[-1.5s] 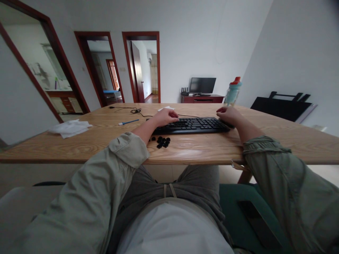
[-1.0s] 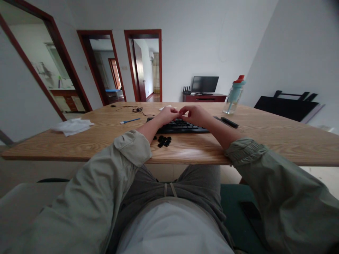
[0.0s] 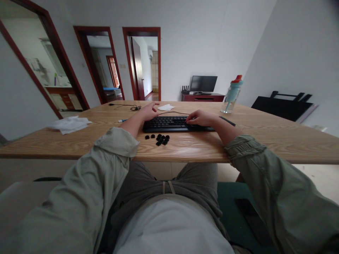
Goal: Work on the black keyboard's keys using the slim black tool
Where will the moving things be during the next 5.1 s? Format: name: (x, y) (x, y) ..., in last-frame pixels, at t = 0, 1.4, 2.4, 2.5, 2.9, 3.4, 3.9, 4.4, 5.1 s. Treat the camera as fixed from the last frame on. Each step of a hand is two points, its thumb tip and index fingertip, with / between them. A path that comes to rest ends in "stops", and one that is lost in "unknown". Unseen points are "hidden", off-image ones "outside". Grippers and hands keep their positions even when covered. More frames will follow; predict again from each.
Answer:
left hand: (158, 116)/(159, 105) (158, 116)/(159, 108) (158, 116)/(160, 109) (158, 116)/(160, 109) (159, 117)/(160, 111) (159, 117)/(160, 112) (160, 117)/(160, 114) stops

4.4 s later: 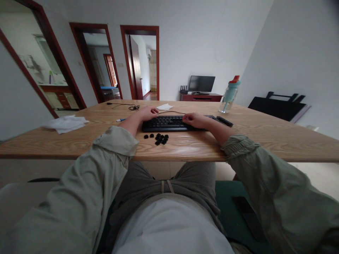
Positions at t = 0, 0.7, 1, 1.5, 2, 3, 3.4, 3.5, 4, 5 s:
left hand: (158, 118)/(159, 115) (157, 119)/(159, 115) (157, 119)/(158, 115) (157, 119)/(159, 116) (157, 119)/(159, 117) (177, 124)/(185, 124) (176, 125)/(185, 124) (176, 125)/(184, 125) (177, 123)/(183, 122) (157, 112)/(160, 111)

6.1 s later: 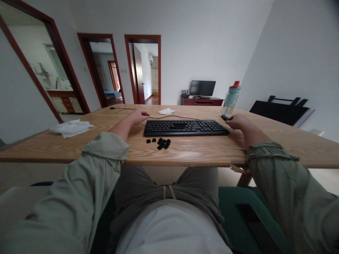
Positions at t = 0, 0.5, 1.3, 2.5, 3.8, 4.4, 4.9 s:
slim black tool: (226, 119) (198, 100) (195, 111) (197, 111) (196, 110) (200, 112) (202, 111)
left hand: (147, 118)/(149, 117) (148, 118)/(151, 117) (150, 119)/(152, 119) (180, 126)/(182, 124) (178, 127)/(181, 124) (175, 126)/(178, 124) (181, 127)/(184, 126)
right hand: (225, 124)/(227, 125) (196, 102)/(196, 95) (190, 111)/(194, 109) (190, 109)/(194, 110) (186, 118)/(187, 118) (191, 121)/(190, 119) (192, 119)/(191, 118)

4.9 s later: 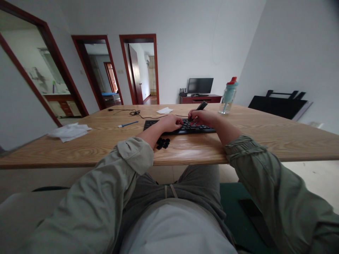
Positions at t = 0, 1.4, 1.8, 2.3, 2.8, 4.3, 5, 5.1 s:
slim black tool: (199, 109) (198, 114) (200, 113) (197, 114) (197, 115) (192, 110) stops
right hand: (190, 118)/(189, 117) (188, 121)/(188, 120) (189, 118)/(190, 118) (188, 119)/(188, 117) (188, 121)/(188, 119) (182, 120)/(185, 119) (183, 117)/(185, 119) (183, 117)/(186, 119)

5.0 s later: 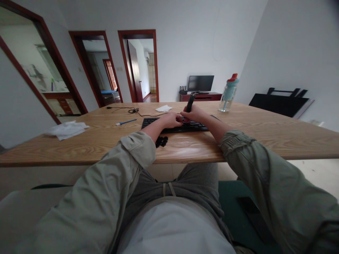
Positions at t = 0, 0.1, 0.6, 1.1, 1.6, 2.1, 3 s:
left hand: (181, 125)/(181, 125) (181, 125)/(181, 125) (181, 125)/(180, 125) (180, 124)/(182, 125) (182, 125)/(183, 124) (184, 125)/(181, 125) (157, 116)/(156, 116)
right hand: (182, 115)/(184, 117) (182, 115)/(185, 117) (181, 113)/(185, 116) (182, 116)/(185, 116) (180, 117)/(185, 117) (180, 106)/(182, 109) (183, 103)/(182, 111)

